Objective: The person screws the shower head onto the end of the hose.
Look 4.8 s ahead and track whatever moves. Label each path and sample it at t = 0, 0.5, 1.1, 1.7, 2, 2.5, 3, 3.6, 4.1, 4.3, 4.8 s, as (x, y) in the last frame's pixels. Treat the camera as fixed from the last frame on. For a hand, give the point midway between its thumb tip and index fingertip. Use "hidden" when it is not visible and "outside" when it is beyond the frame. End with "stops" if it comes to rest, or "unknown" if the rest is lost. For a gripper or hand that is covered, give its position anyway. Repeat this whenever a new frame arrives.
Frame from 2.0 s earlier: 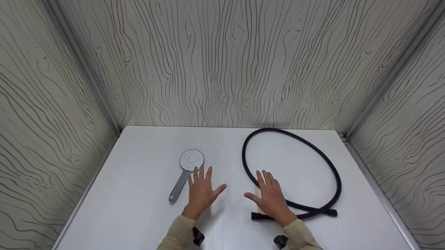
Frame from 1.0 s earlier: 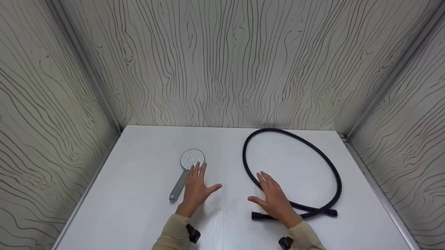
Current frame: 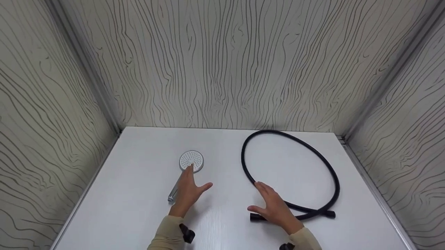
left hand: (207, 180) (202, 180) (198, 180) (193, 182) (192, 183) (191, 185) (189, 188) (189, 192) (192, 191) (194, 192) (196, 192)
right hand: (257, 201) (257, 206) (256, 211) (256, 216) (256, 217) (256, 221) (256, 224) (259, 227) stops

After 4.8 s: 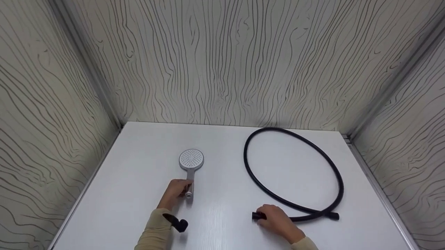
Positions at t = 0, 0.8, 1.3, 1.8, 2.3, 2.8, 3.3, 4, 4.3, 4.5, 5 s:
chrome shower head: (191, 167) (191, 167) (192, 161) (195, 158) (196, 157) (197, 156) (199, 158) (202, 159) (203, 160) (205, 161) (208, 161)
left hand: (198, 189) (198, 186) (202, 184) (206, 181) (209, 181) (212, 180) (216, 182) (223, 183) (225, 183) (227, 182) (232, 183)
right hand: (263, 225) (262, 217) (261, 211) (261, 209) (261, 207) (262, 205) (262, 203) (259, 201) (257, 201) (256, 201) (252, 202)

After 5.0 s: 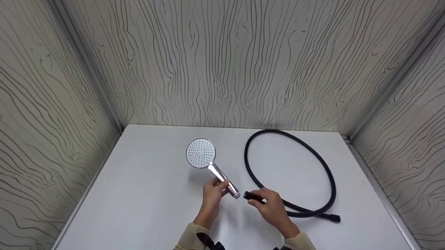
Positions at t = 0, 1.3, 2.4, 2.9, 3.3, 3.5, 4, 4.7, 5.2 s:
chrome shower head: (209, 163) (208, 170) (205, 174) stops

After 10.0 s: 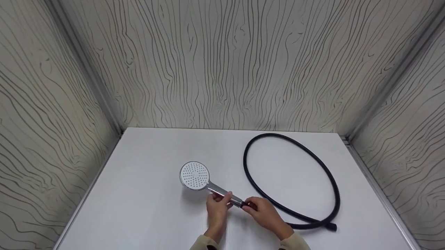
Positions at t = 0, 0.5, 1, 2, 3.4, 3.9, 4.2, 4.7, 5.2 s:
chrome shower head: (206, 183) (204, 185) (206, 183) (203, 183) (204, 188) (205, 191) stops
left hand: (232, 198) (231, 199) (231, 198) (229, 197) (229, 201) (230, 203) (231, 206) (232, 209) (231, 211)

